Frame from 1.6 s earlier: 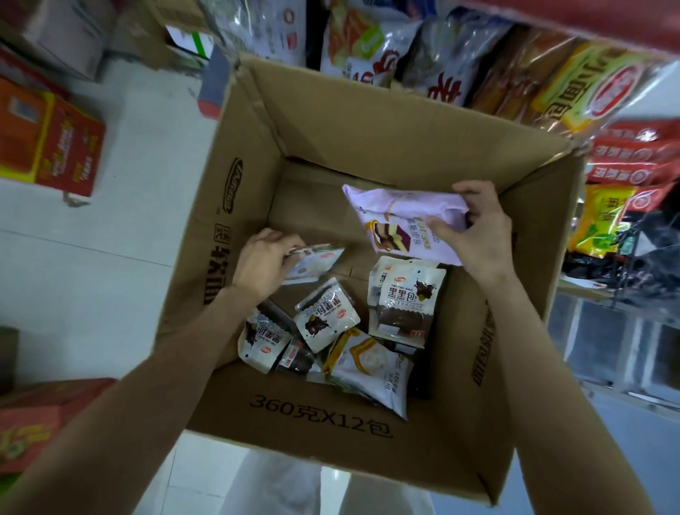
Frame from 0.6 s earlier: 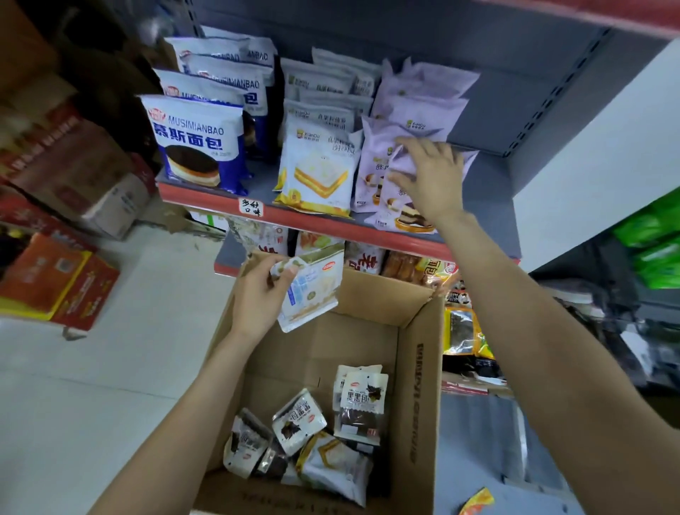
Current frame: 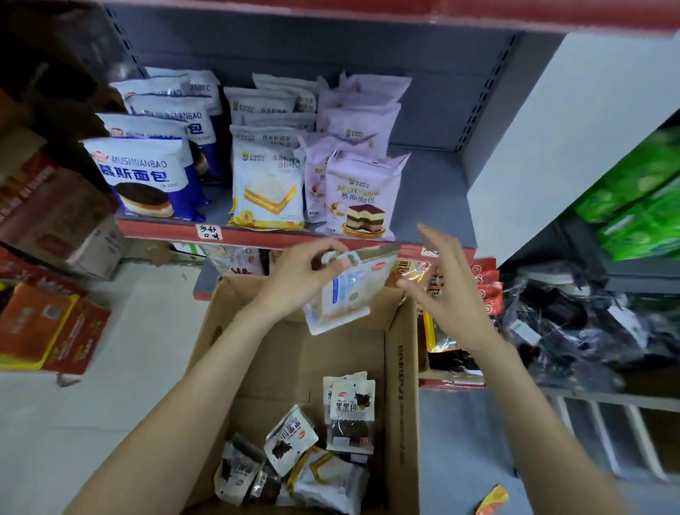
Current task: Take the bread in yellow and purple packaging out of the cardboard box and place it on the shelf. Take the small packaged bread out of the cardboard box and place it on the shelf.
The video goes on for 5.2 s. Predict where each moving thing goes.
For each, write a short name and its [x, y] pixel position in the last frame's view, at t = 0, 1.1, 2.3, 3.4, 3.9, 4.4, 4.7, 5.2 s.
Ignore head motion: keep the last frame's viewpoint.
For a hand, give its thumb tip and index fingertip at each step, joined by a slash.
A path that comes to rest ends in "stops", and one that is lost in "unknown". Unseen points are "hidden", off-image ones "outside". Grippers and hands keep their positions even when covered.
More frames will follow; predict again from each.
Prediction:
small white and blue bread pack: [348, 287] [440, 118] stops
small white chocolate bread pack: [290, 439] [290, 439] [291, 444] [297, 344] [418, 253] [449, 150] [426, 127] [426, 127]
small white chocolate bread pack: [352, 414] [352, 414] [349, 401] [401, 356] [538, 254] [561, 179] [484, 172] [419, 177]
left hand: [352, 258]/[352, 259] [375, 190]/[375, 163] [294, 426]/[317, 407] [280, 324]/[281, 320] [403, 212]/[405, 199] [439, 115]/[435, 114] [416, 154]/[416, 141] [382, 209]/[388, 194]
right hand: [397, 277]/[413, 226] [455, 173]/[453, 144] [355, 398]/[373, 369] [417, 355]/[420, 350] [579, 230]/[577, 230] [601, 160]/[594, 158] [526, 137]/[516, 139] [453, 219]/[460, 196]

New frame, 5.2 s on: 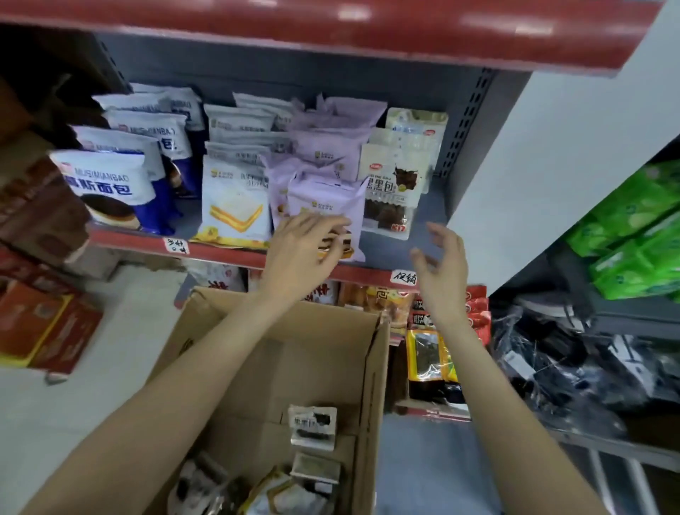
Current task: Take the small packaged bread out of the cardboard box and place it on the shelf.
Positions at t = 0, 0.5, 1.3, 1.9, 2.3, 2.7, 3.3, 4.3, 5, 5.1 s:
small white chocolate bread pack: [313, 426] [313, 426] [308, 437] [281, 425] [281, 409] [312, 383] [357, 377] [336, 450] [335, 418] [342, 406]
small white chocolate bread pack: [194, 486] [194, 486] [194, 491] [204, 475] [207, 416] [209, 380] [316, 418] [337, 391] [291, 376] [287, 361]
left hand: [336, 235]/[345, 219] [212, 416]/[220, 403] [180, 469]/[192, 463] [189, 459]/[210, 447] [194, 402]/[198, 399] [198, 353]/[204, 355] [270, 366]/[274, 355] [309, 393]/[331, 394] [290, 356]/[285, 358] [284, 345]/[282, 346]
right hand: [415, 249]/[424, 225] [288, 418]/[284, 406] [313, 426]/[313, 426] [285, 421]/[286, 420] [287, 405]/[289, 405] [327, 380]/[327, 372] [372, 371]/[373, 367] [347, 465]/[347, 459] [353, 421]/[354, 419] [363, 408]/[362, 405]

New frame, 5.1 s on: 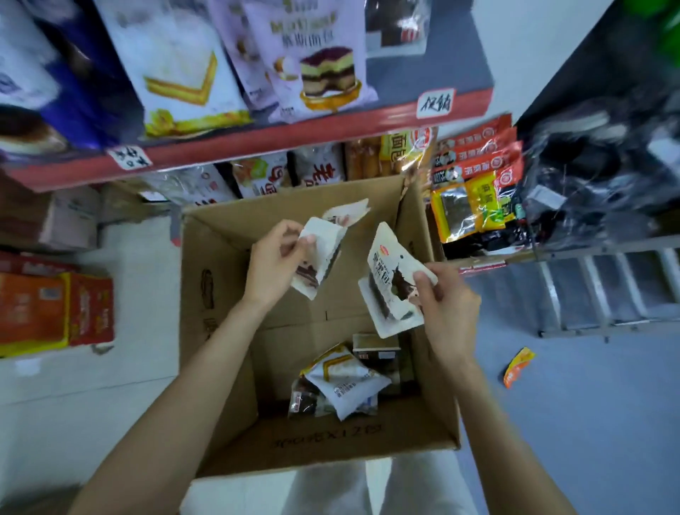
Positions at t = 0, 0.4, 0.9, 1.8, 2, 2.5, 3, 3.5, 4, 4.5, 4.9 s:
small white chocolate bread pack: [394, 279] [510, 100] outside outside stops
small white chocolate bread pack: [323, 247] [347, 160] [395, 23] [428, 35] [412, 25] [408, 31] stops
white and yellow bread bag: [344, 380] [344, 380] [344, 380] [344, 380] [344, 380] [344, 380] [344, 380] [342, 368] [309, 347] [285, 339] [283, 337]
small white chocolate bread pack: [376, 347] [376, 347] [376, 347] [376, 347] [376, 347] [376, 347] [376, 347] [369, 342] [360, 332] [372, 311] [366, 312]
left hand: [311, 235]/[309, 237] [321, 106]/[326, 117] outside outside [440, 13]/outside [368, 136]/[372, 134] [305, 388]/[310, 360] [326, 384]/[340, 371] [295, 348]/[293, 333] [263, 348]/[267, 334] [272, 334]/[271, 333]
right hand: [422, 272]/[420, 269] [588, 8]/[572, 15] outside [446, 66]/[470, 37] [432, 59]/[453, 46] [432, 162]/[426, 149] [380, 348]/[373, 332] [384, 344]/[381, 340] [373, 321]/[372, 321] [362, 336]/[353, 334] [352, 315]/[344, 309]

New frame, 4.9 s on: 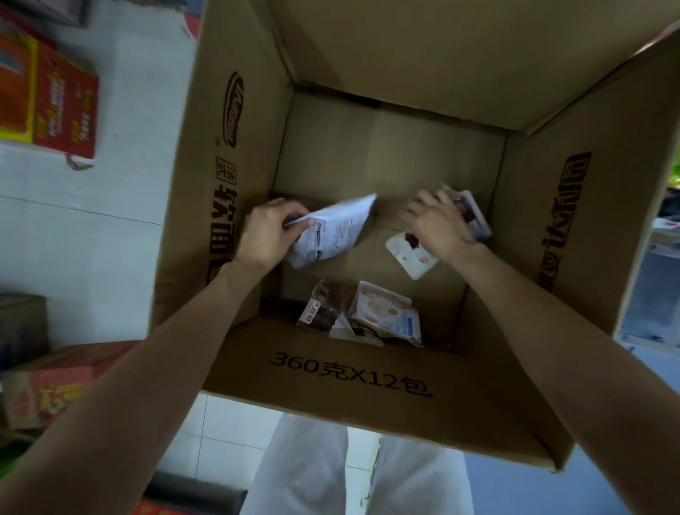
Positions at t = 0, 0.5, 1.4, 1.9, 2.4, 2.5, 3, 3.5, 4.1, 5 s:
white and yellow bread bag: [329, 229] [328, 166] hidden hidden hidden hidden hidden hidden hidden hidden
small white chocolate bread pack: [436, 236] [530, 166] hidden hidden hidden hidden hidden hidden hidden hidden
left hand: [310, 220]/[307, 217] [288, 142]/[287, 148] unknown
right hand: [417, 233]/[408, 221] [627, 151]/[642, 155] unknown

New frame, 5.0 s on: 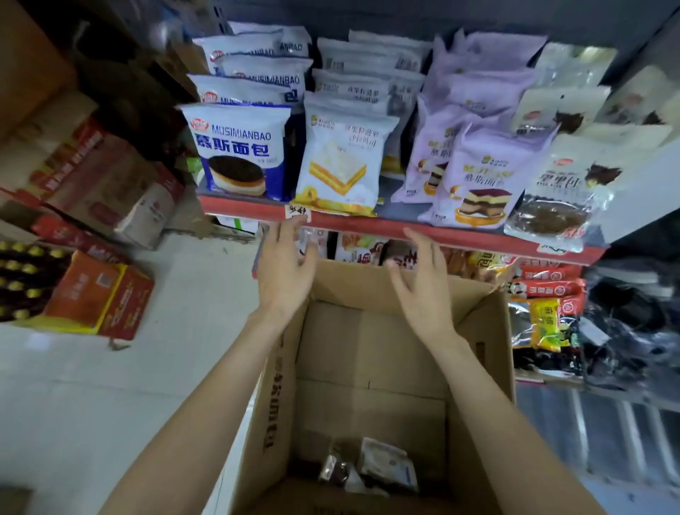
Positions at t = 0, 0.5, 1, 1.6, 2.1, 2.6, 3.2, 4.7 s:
small white chocolate bread pack: [568, 191] [568, 191] [568, 191] [568, 191] [568, 191] [568, 191] [568, 191] [547, 186]
small white chocolate bread pack: [342, 473] [342, 473] [365, 480] [367, 408] [398, 363] [605, 323] [666, 247] [610, 191]
small white and blue bread pack: [388, 464] [388, 464] [398, 422] [417, 412] [522, 379] outside outside [653, 114]
left hand: [311, 237]/[306, 214] [350, 440]/[349, 424] [373, 486]/[369, 470] [353, 409]/[352, 412] [371, 329]/[374, 337] [576, 279]/[586, 287] [646, 211]/[644, 213] [569, 230]/[567, 199]
right hand: [390, 257]/[405, 230] [395, 457]/[400, 432] [419, 426]/[418, 412] [428, 426]/[436, 416] [573, 397]/[568, 390] outside outside [601, 224]/[651, 174]

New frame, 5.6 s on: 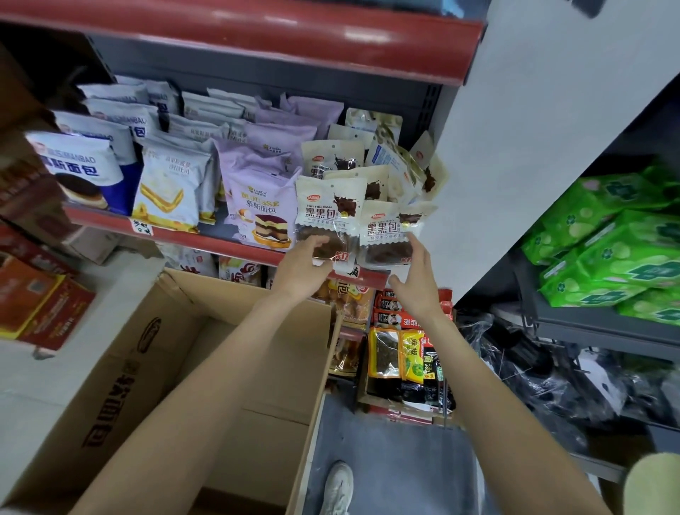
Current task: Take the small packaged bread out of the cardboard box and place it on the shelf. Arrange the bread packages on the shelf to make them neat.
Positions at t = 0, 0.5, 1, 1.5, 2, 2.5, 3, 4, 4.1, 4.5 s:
left hand: [330, 259]/[329, 236] [315, 251]/[321, 236] outside unknown
right hand: [393, 273]/[408, 230] [402, 265]/[408, 230] [216, 58]/[202, 44] unknown

